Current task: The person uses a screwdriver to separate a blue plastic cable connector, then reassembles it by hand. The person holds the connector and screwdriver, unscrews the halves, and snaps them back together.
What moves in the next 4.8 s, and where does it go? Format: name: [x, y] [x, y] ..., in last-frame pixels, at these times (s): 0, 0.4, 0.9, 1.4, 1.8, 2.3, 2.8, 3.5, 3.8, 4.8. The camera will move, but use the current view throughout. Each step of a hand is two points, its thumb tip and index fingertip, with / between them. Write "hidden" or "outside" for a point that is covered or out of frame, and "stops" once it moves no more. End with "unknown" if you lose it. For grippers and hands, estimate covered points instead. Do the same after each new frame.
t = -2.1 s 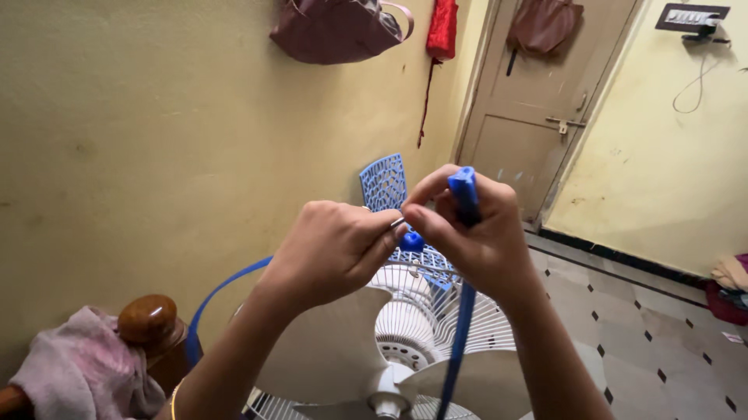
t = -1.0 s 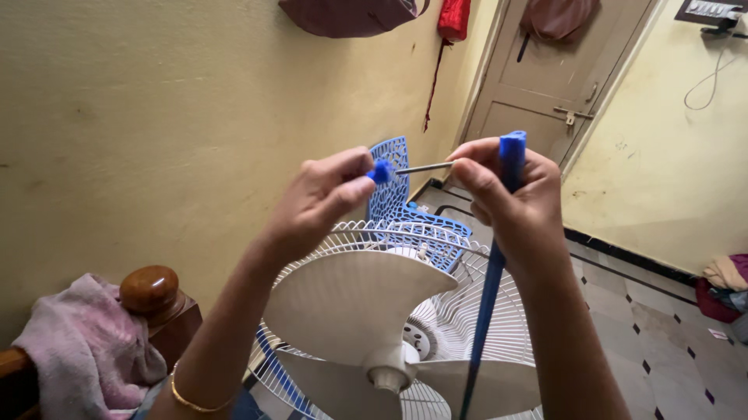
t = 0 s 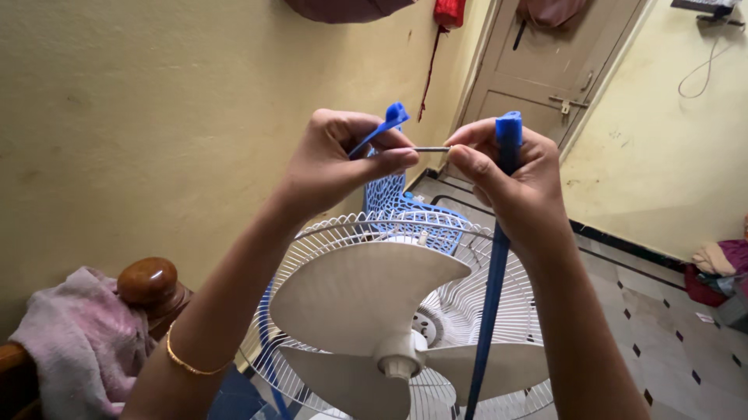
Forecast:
blue plastic ring strip with connector ends: [508, 135] [499, 138] [485, 143] [488, 132] [588, 180] [440, 25] [489, 166] [578, 386] outside [589, 254]
long thin metal screw: [431, 149] [428, 165] [427, 184] [429, 184] [391, 163] [448, 82] hidden hidden hidden [466, 138]
left hand: [412, 157]/[411, 151] [407, 180]/[408, 172] [411, 193]/[409, 185] [411, 180]/[406, 175] [378, 164]/[378, 166] [435, 80]/[428, 84] [389, 175]/[382, 179] [193, 304]/[189, 305] [116, 285]/[120, 287] [451, 128]/[442, 121]
right hand: [456, 150]/[453, 147] [449, 162]/[449, 157] [511, 145]/[442, 166] [509, 135]/[463, 167] [602, 184]/[577, 196] [459, 45]/[454, 41] [500, 181]/[493, 182] [584, 389]/[587, 388] [632, 406]/[628, 407] [617, 102]/[585, 125]

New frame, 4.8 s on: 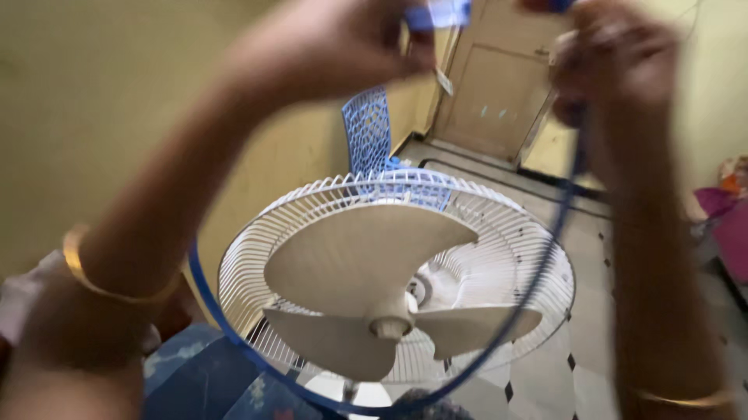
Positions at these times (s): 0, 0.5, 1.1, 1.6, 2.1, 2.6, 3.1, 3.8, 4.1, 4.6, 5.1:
blue plastic ring strip with connector ends: [569, 192] [479, 32] [469, 43] [479, 37] [463, 59] [452, 55] [454, 55] [432, 93] [427, 98] [426, 99] [432, 87]
long thin metal screw: [443, 81] [430, 88] [429, 77] [433, 73] [421, 92] [418, 80] [403, 44] [418, 54] [415, 60] [421, 67] [396, 59]
left hand: [427, 70]/[418, 63] [418, 87]/[402, 87] [414, 72]/[402, 61] [411, 86]/[404, 68] [415, 98]/[421, 77] [408, 72]/[396, 90] [388, 43]/[377, 65] [411, 58]/[389, 63] [408, 63]/[389, 67] [409, 71]/[391, 76] [383, 56]/[377, 88]
right hand: [597, 28]/[565, 59] [497, 32]/[451, 49] [444, 69]/[435, 74] [439, 80]/[448, 83] [429, 93]/[440, 83] [435, 88]/[444, 74] [458, 71]/[432, 71] [445, 103]/[434, 85] [442, 110]/[431, 89] [443, 112]/[431, 94] [451, 91]/[426, 105]

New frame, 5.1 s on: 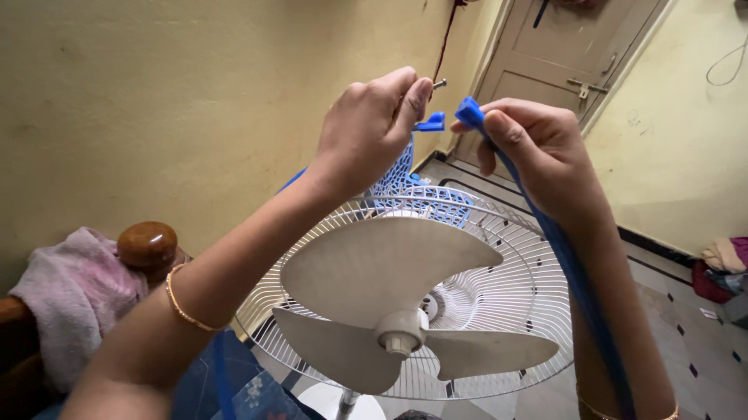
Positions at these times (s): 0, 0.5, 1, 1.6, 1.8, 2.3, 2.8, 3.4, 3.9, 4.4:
blue plastic ring strip with connector ends: [471, 114] [455, 101] [460, 95] [490, 60] [454, 91] [440, 119] [438, 128] [442, 129] [447, 135] [450, 137]
long thin metal screw: [438, 84] [431, 71] [438, 68] [426, 55] [423, 50] [438, 73] [443, 81] [447, 75] [452, 82] [458, 88]
left hand: [427, 80]/[416, 109] [422, 72]/[405, 93] [426, 71]/[414, 87] [412, 62]/[409, 84] [413, 56]/[401, 74] [430, 77]/[409, 89] [431, 85]/[412, 92] [438, 82]/[415, 93] [441, 87]/[418, 97] [443, 93]/[423, 105]
right hand: [491, 120]/[463, 131] [468, 114]/[465, 111] [457, 102]/[466, 99] [474, 88]/[466, 68] [454, 103]/[444, 85] [435, 136]/[446, 112] [450, 133]/[442, 111] [428, 140]/[448, 120] [425, 146]/[447, 113] [425, 145]/[450, 122]

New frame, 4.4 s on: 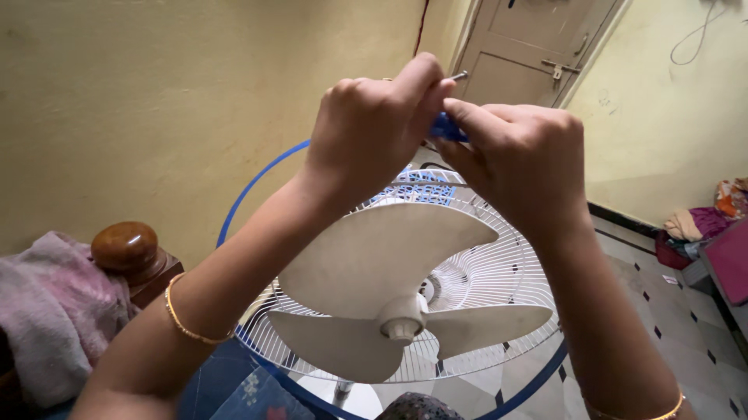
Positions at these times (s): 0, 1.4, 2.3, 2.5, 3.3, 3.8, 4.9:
blue plastic ring strip with connector ends: [451, 127] [450, 120] [460, 126] [459, 129] [464, 134] [472, 122] [435, 93]
long thin metal screw: [459, 76] hidden [439, 105] [434, 103] [449, 104] [458, 85] [471, 89]
left hand: [445, 82]/[423, 94] [430, 114]/[433, 105] [435, 99]/[429, 103] [427, 94]/[420, 99] [443, 114]/[432, 97] [441, 121]/[442, 112] [420, 100]/[434, 81]
right hand: [425, 135]/[450, 111] [433, 126]/[455, 101] [460, 135]/[448, 107] [485, 129]/[442, 98] [464, 106]/[469, 102] [482, 84]/[498, 77] [508, 89]/[513, 94]

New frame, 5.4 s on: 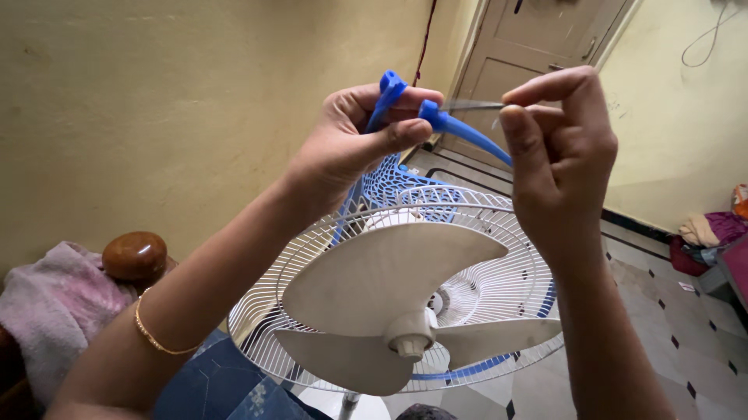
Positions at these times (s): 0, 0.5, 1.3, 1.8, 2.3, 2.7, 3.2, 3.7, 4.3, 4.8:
blue plastic ring strip with connector ends: [436, 118] [430, 117] [441, 136] [439, 131] [429, 116] [417, 119] [415, 125] [417, 126] [428, 131] [422, 121]
long thin metal screw: [475, 106] [462, 109] [423, 126] [409, 118] [397, 103] [386, 100] [386, 103] [389, 106] [401, 109] [395, 105]
left hand: [423, 131]/[434, 106] [415, 129]/[428, 103] [426, 153]/[440, 126] [426, 148]/[438, 121] [411, 128]/[427, 106] [398, 127]/[410, 110] [399, 130]/[410, 116] [401, 131]/[412, 117] [412, 134]/[421, 122] [405, 130]/[416, 119]
right hand: [507, 106]/[522, 109] [501, 113]/[513, 115] [463, 136]/[475, 132] [464, 135]/[459, 124] [411, 130]/[443, 87] [466, 110]/[483, 142] [525, 232]/[522, 239] [572, 200]/[557, 206] [525, 290]/[510, 260] [414, 138]/[416, 88]

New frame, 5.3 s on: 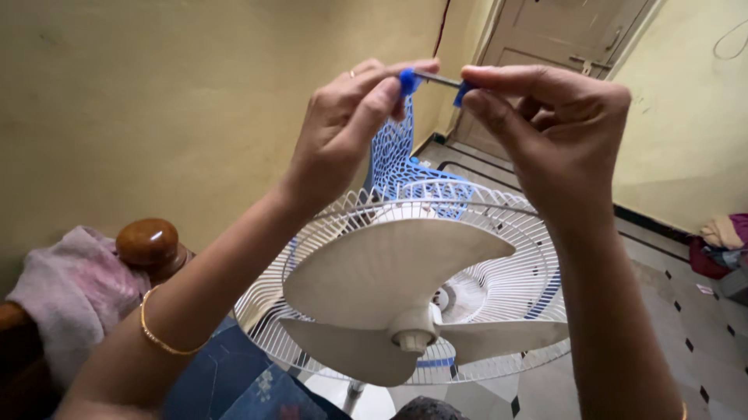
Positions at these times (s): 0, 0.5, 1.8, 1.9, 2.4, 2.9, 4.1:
blue plastic ring strip with connector ends: [464, 94] [454, 129] [455, 158] [454, 162] [451, 168] [449, 166] [429, 153]
long thin metal screw: [438, 79] hidden [422, 150] [420, 153] [417, 158] [419, 154] [405, 148]
left hand: [395, 86]/[422, 65] [430, 133]/[434, 111] [436, 168]/[438, 145] [440, 173]/[439, 149] [435, 180]/[435, 158] [438, 177]/[441, 158] [416, 157]/[368, 20]
right hand: [472, 94]/[476, 74] [471, 119]/[472, 102] [467, 153]/[464, 146] [467, 154]/[467, 149] [459, 162]/[457, 160] [462, 165]/[454, 148] [433, 169]/[427, 140]

